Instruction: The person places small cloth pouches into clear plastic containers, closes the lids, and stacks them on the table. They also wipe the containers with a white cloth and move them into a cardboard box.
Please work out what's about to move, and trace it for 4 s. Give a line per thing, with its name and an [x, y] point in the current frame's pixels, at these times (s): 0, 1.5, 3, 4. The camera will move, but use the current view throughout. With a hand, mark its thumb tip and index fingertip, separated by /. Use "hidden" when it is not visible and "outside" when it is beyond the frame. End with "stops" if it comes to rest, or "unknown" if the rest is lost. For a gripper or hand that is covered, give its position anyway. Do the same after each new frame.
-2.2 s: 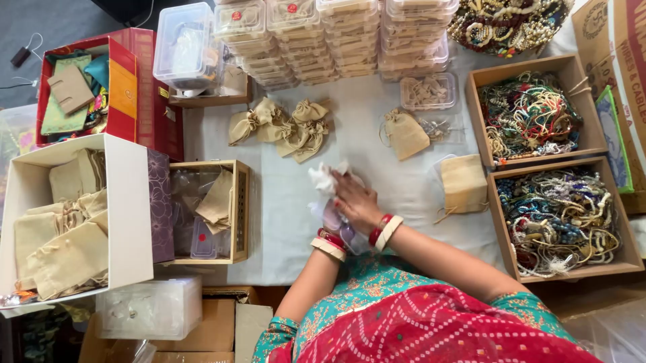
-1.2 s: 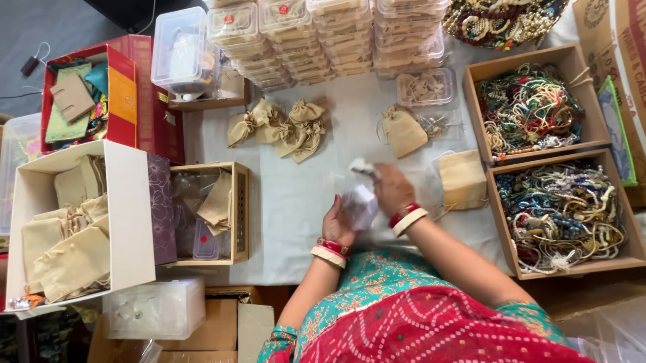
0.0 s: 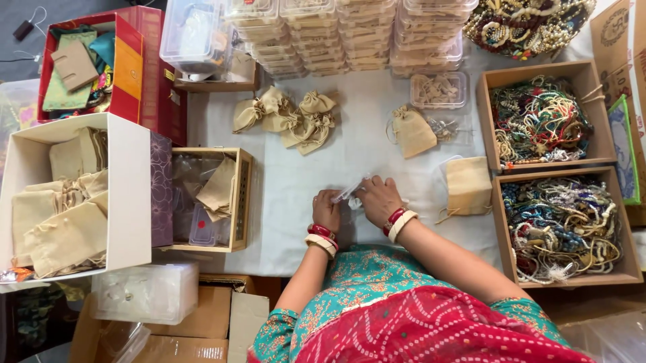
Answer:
white wiping cloth: [355, 198] [429, 199] [434, 199] [434, 199]
small clear plastic container: [345, 197] [350, 173] [350, 173] [355, 176]
beige drawstring pouch: [295, 132] [293, 132] [368, 193] [359, 184]
left hand: [336, 200]/[341, 193] [310, 143]/[306, 134] [326, 178]/[332, 167] [347, 198]/[348, 189]
right hand: [365, 199]/[357, 195] [377, 208]/[373, 181] [375, 194]/[370, 171] [372, 199]/[367, 185]

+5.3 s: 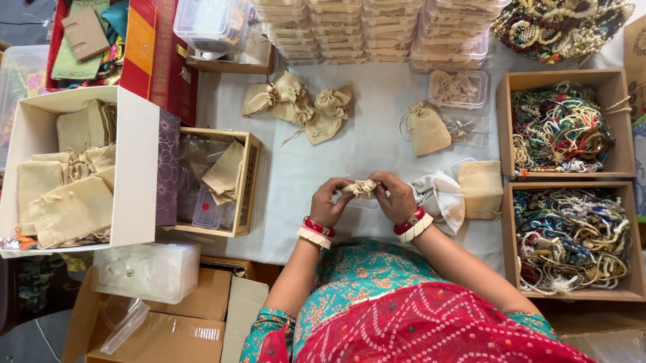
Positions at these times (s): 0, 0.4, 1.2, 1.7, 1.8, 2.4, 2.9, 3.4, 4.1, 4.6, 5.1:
left hand: [353, 193]/[349, 185] [343, 188]/[345, 178] [347, 198]/[346, 195] [353, 190]/[352, 189] [353, 191]/[352, 186] [348, 196]/[343, 183] [349, 198]/[352, 190] [339, 193]/[335, 169] [339, 209]/[348, 203] [343, 211]/[345, 207] [345, 209]/[348, 208]
right hand: [376, 186]/[372, 178] [383, 186]/[372, 183] [369, 202]/[365, 194] [365, 203]/[368, 193] [369, 204]/[368, 191] [367, 194]/[369, 189] [366, 205]/[359, 194] [373, 210]/[356, 204] [381, 213]/[374, 209] [372, 216]/[371, 206] [370, 211]/[371, 202]

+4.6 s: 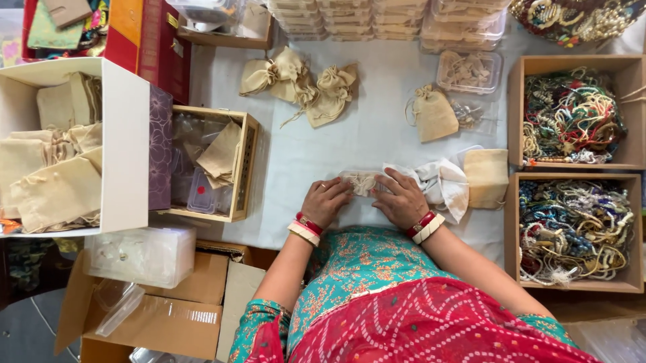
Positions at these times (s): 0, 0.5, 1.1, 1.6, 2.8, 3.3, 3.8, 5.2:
small clear plastic container: [361, 184] [364, 183] [358, 181] [358, 180] [470, 74] [471, 73] [466, 59] [466, 59]
beige drawstring pouch: [361, 184] [364, 183] [358, 181] [358, 180] [470, 75] [471, 74] [466, 60] [466, 60]
left hand: [347, 200]/[348, 195] [348, 197]/[352, 196] [346, 198]/[340, 191] [342, 197]/[345, 193] [341, 190]/[331, 180] [341, 190]/[333, 182] [408, 190]/[415, 181] [146, 305]/[140, 309]
right hand: [377, 205]/[376, 196] [375, 201]/[376, 192] [369, 203]/[369, 183] [370, 202]/[372, 186] [480, 97]/[485, 69] [476, 101]/[484, 65] [502, 67]/[544, 19] unknown

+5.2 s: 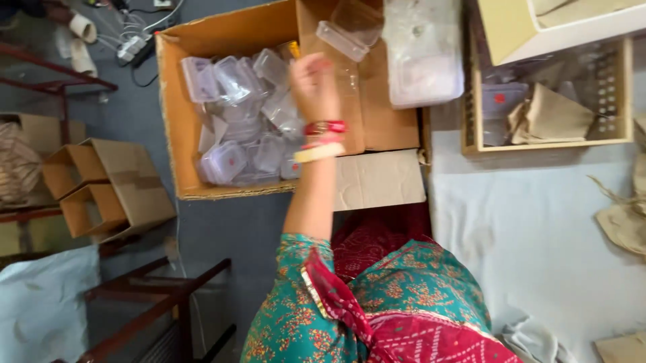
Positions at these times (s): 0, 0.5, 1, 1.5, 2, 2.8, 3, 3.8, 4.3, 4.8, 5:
white wiping cloth: [532, 343] [532, 343] [532, 343] [532, 343] [532, 343] [569, 326] [569, 309] [567, 276] [572, 276] [620, 245] [606, 245]
clear hinged plastic container: [286, 111] [291, 104] [271, 62] [608, 218] [570, 256] [565, 256] [582, 260] [584, 256] [593, 257] [599, 253] [599, 256]
left hand: [325, 61]/[318, 56] [300, 116]/[264, 106] [266, 103]/[244, 75] [543, 219]/[554, 189] [543, 244]/[564, 222] [527, 253]/[566, 218] [529, 258]/[584, 217] [526, 255]/[587, 214] [523, 252]/[584, 213] [530, 250]/[583, 220] [529, 248]/[581, 219]

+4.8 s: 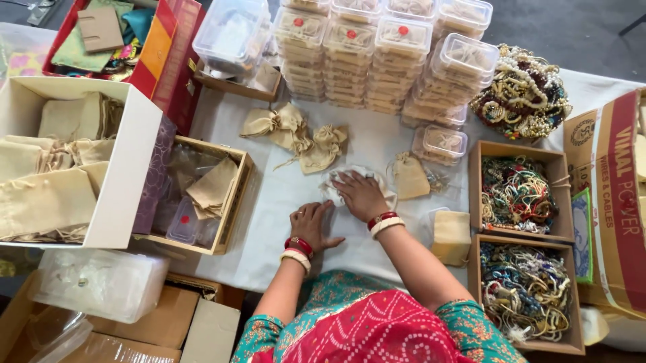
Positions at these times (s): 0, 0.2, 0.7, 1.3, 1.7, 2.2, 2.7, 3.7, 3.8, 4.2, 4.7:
white wiping cloth: [353, 187] [357, 190] [348, 205] [378, 205] [352, 191] [362, 206] [356, 194] [353, 249] [356, 271] [384, 232] [362, 224]
clear hinged plastic container: [351, 204] [353, 204] [351, 210] [352, 195] [350, 233] [322, 213] [308, 223] [306, 221] [339, 214] [330, 214] [325, 197]
left hand: [343, 241]/[329, 201] [342, 241]/[328, 202] [342, 243]/[328, 203] [342, 197]/[344, 200] [332, 217]/[349, 210] [300, 202]/[320, 196] [282, 223]/[291, 224] [287, 201]/[312, 206] [291, 198]/[320, 205] [325, 201]/[344, 197] [322, 192]/[323, 182]
right hand: [342, 194]/[332, 181] [360, 195]/[349, 182] [362, 206]/[354, 198] [386, 215]/[383, 198] [356, 188]/[357, 174] [363, 215]/[363, 202] [358, 199]/[352, 186] [344, 241]/[341, 228] [342, 252]/[332, 245] [338, 212]/[334, 205] [332, 223]/[324, 210]

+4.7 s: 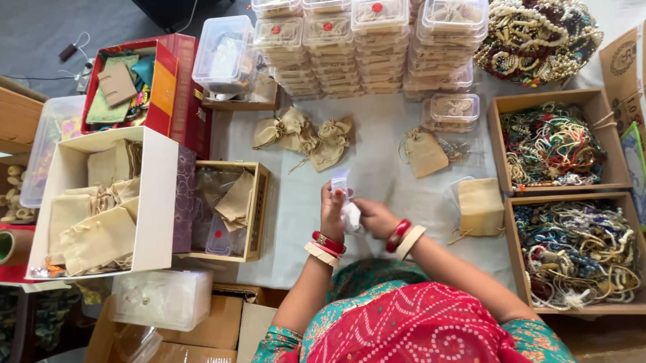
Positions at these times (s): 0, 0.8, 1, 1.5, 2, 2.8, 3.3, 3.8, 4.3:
white wiping cloth: [350, 215] [389, 198] stops
clear hinged plastic container: [341, 194] [368, 191] [368, 191] [365, 191] [367, 195] [366, 195] [363, 208] stops
beige drawstring pouch: [425, 153] [420, 147] [413, 149] [354, 184] [352, 202] [357, 203] [355, 202] [357, 202] [361, 201]
left hand: [335, 190]/[338, 179] [330, 223]/[313, 211] [346, 215]/[332, 202] [351, 230]/[344, 219] [358, 229]/[344, 219] [356, 223]/[338, 205] [334, 207]/[330, 193] [355, 232]/[348, 209] [353, 228]/[348, 211]
right hand: [357, 218]/[346, 206] [429, 159]/[438, 143] [420, 161]/[438, 145] [376, 196]/[376, 177] [376, 204]/[370, 186] [377, 196]/[376, 188] [391, 202]/[382, 197] [384, 224]/[380, 215] [383, 216]/[380, 214]

